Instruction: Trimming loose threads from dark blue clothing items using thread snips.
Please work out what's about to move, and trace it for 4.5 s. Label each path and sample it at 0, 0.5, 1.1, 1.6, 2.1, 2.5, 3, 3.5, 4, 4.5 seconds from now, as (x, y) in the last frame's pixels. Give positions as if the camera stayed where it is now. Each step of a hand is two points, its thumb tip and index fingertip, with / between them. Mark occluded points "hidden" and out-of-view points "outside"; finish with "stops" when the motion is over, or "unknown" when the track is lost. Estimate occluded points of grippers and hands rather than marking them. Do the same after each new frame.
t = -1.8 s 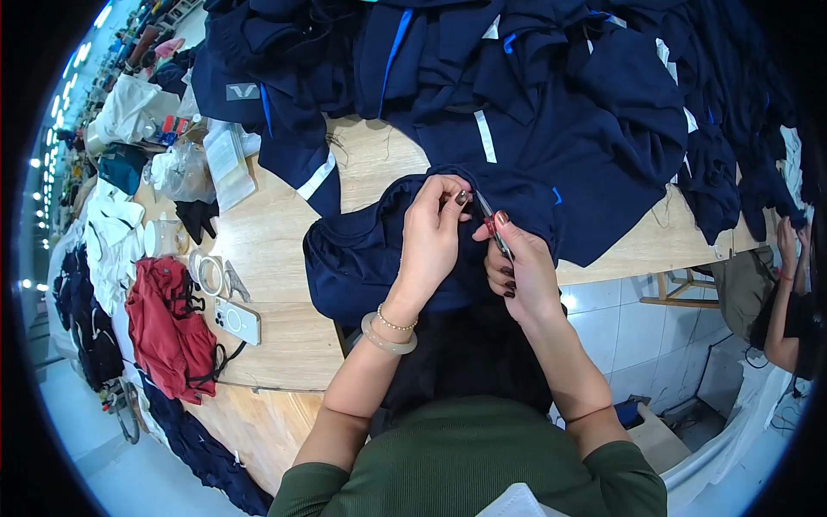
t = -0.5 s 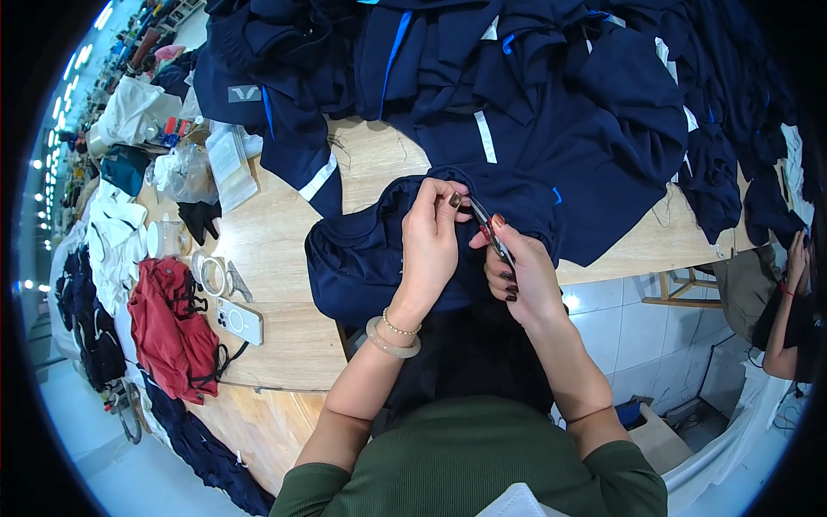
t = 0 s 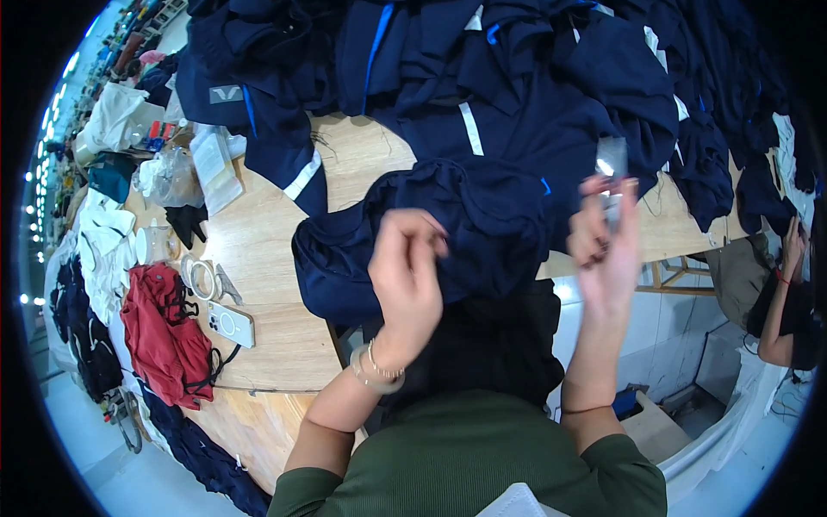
red-handled thread snips: (611, 185) (640, 200) (597, 191) (526, 200) (411, 222) (372, 211) (385, 189) (390, 190) (392, 199) (404, 224)
left hand: (421, 233)/(433, 233) (529, 338)/(520, 334) (391, 215)/(396, 204) (390, 253)/(398, 250) (390, 260)/(390, 259) (393, 268)/(389, 266) (354, 251)/(337, 249) (336, 222)/(336, 222) (364, 220)/(357, 213) (343, 234)/(345, 232)
right hand: (633, 187)/(587, 191) (659, 199)/(620, 190) (620, 187)/(572, 188) (545, 190)/(502, 209) (416, 217)/(419, 244) (369, 221)/(356, 191) (375, 201)/(377, 201) (378, 206)/(379, 204) (386, 212)/(383, 207) (405, 210)/(406, 245)

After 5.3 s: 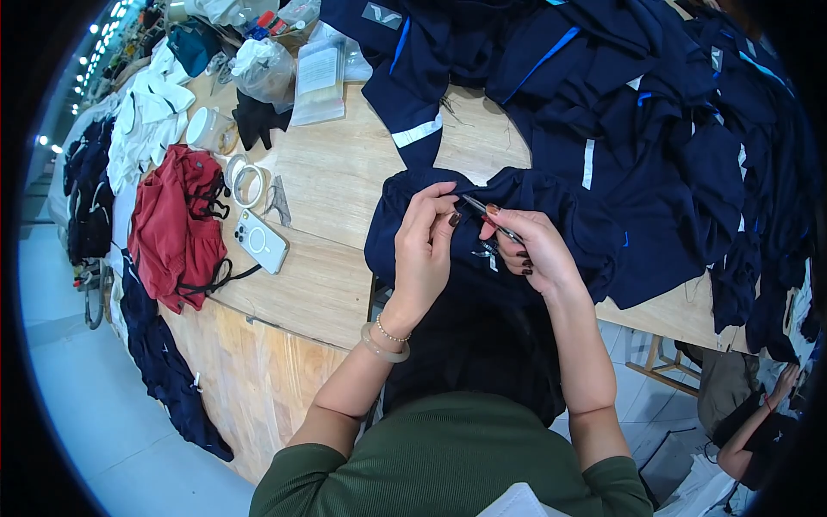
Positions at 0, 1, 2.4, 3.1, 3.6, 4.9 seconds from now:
red-handled thread snips: (490, 216) (517, 204) (497, 216) (490, 213) (479, 215) (505, 142)
left hand: (450, 214)/(455, 209) (450, 198)/(452, 177) (455, 201)/(456, 197) (445, 211)/(446, 207) (444, 214)/(448, 208) (401, 207)/(410, 183)
right hand: (496, 208)/(490, 237) (528, 188)/(510, 219) (504, 206)/(500, 236) (499, 207)/(497, 236) (485, 210)/(485, 239) (514, 146)/(492, 155)

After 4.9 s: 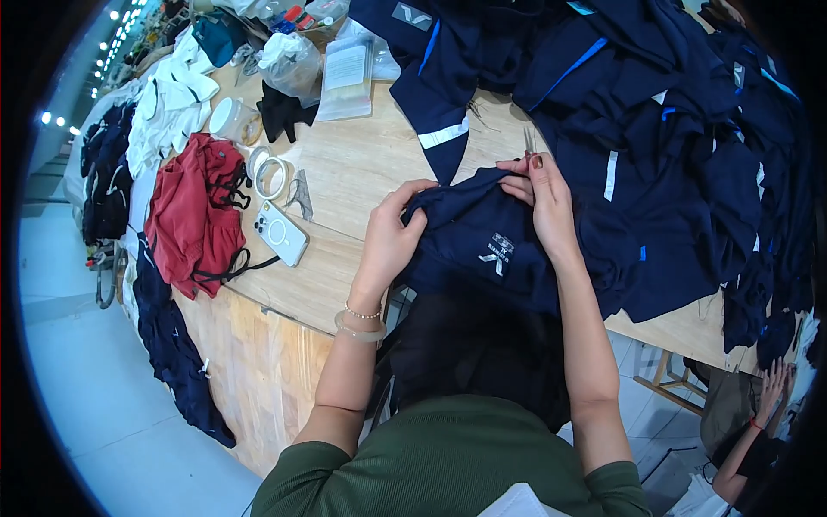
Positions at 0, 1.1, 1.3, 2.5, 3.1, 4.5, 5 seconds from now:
red-handled thread snips: (530, 151) (530, 162) (527, 163) (489, 198) (475, 190) (460, 192) (525, 164)
left hand: (424, 210)/(434, 186) (437, 196)/(441, 193) (431, 189)/(435, 188) (437, 197)/(440, 192) (425, 187)/(429, 187) (424, 184)/(429, 187) (479, 196)/(466, 181)
right hand: (538, 156)/(516, 164) (536, 166)/(515, 174) (534, 168)/(515, 175) (476, 205)/(474, 211) (479, 192)/(496, 195) (465, 195)/(479, 191) (531, 168)/(532, 175)

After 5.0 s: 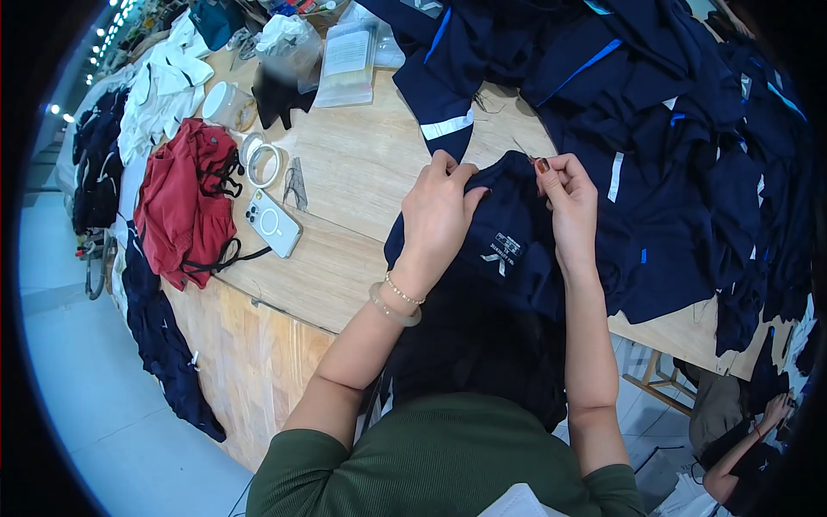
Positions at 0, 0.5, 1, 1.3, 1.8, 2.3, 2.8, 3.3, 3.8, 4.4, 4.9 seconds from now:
red-handled thread snips: (532, 159) (530, 168) (492, 173) (487, 172) (613, 151) (703, 261) (689, 293) (622, 286) (634, 268) (630, 248) (666, 223)
navy garment with white logo: (498, 237) (494, 238) (490, 240) (491, 240) (499, 234) (499, 234) (499, 234) (497, 228) (502, 227) (503, 232) (512, 212)
left hand: (483, 190)/(470, 173) (468, 160)/(465, 158) (453, 155)/(451, 156) (454, 156)/(452, 157) (325, 174)/(316, 159) unknown
right hand: (539, 163)/(539, 171) (528, 172)/(533, 170) (494, 180)/(505, 174) (487, 179)/(498, 171) (616, 166)/(597, 162) (695, 240)/(680, 257) (681, 277)/(670, 279) (614, 279)/(619, 280) (611, 261)/(613, 260) (611, 247)/(611, 263) (661, 210)/(651, 201)

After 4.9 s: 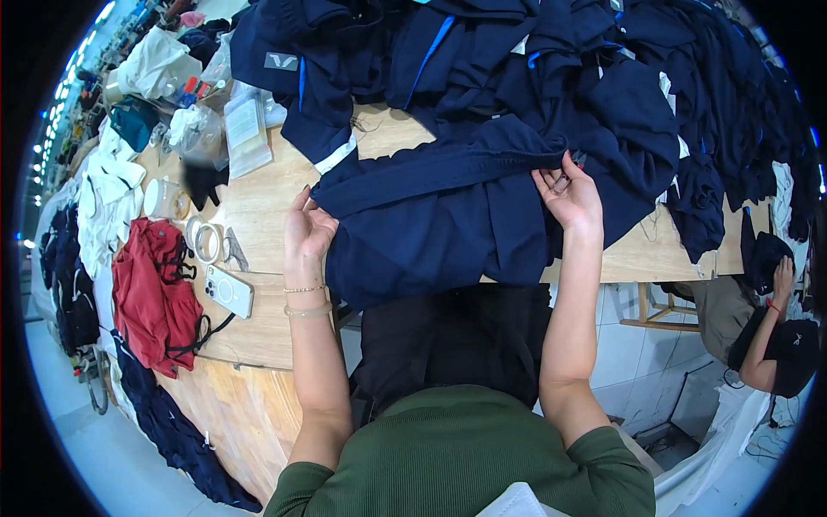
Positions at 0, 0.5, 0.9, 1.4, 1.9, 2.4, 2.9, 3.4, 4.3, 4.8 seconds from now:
red-handled thread snips: (576, 160) (575, 161) (581, 160) (548, 194) (536, 187) (523, 178) (521, 181) (582, 173) (597, 179) (586, 175)
navy garment with white logo: (437, 211) (444, 214) (447, 221) (443, 224) (444, 225) (443, 226) (441, 226) (443, 222) (440, 241) (448, 241)
left hand: (309, 187)/(327, 182) (397, 160)/(398, 151) (492, 162)/(491, 161) (481, 152)/(483, 157) (469, 129)/(473, 138) (465, 127)/(471, 137) (449, 126)/(455, 132) (301, 206)/(318, 215) (287, 200)/(297, 219) (476, 231)/(477, 188)
right hand: (566, 150)/(553, 147) (564, 158)/(550, 150) (568, 162)/(555, 164) (547, 203)/(565, 199) (536, 195)/(557, 188) (528, 184)/(544, 179) (526, 188)/(541, 182) (573, 166)/(559, 185) (578, 174)/(577, 190) (565, 172)/(556, 170)

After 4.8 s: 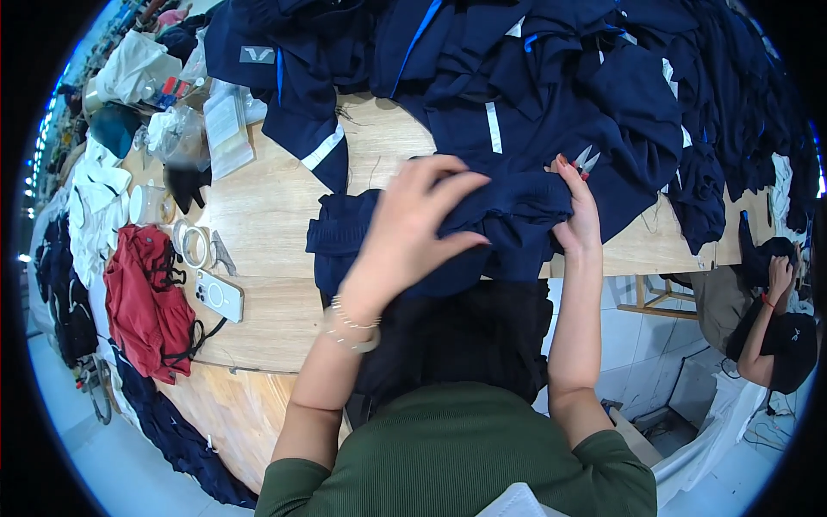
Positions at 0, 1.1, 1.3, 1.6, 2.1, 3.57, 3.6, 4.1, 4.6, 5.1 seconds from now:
red-handled thread snips: (584, 164) (577, 162) (575, 164) (577, 164) (589, 164) (617, 191) (606, 193) (605, 170) (576, 233) (574, 220)
navy garment with white logo: (439, 233) (441, 232) (444, 235) (441, 229) (438, 226) (436, 222) (435, 221) (444, 220) (441, 216) (437, 217)
left hand: (467, 229)/(468, 184) (527, 221)/(535, 195) (520, 201)/(516, 193) (260, 175)/(252, 154) (323, 219)/(335, 209) (268, 223)/(294, 189) (278, 225)/(303, 189) (315, 234)/(334, 186) (388, 235)/(380, 212) (415, 205)/(445, 203)
right hand: (562, 162)/(551, 159) (564, 158)/(553, 157) (559, 159)/(548, 159) (560, 166)/(556, 168) (581, 167)/(559, 162) (616, 183)/(597, 173) (611, 187)/(587, 169) (588, 197)/(557, 162) (568, 224)/(549, 194) (576, 218)/(559, 188)

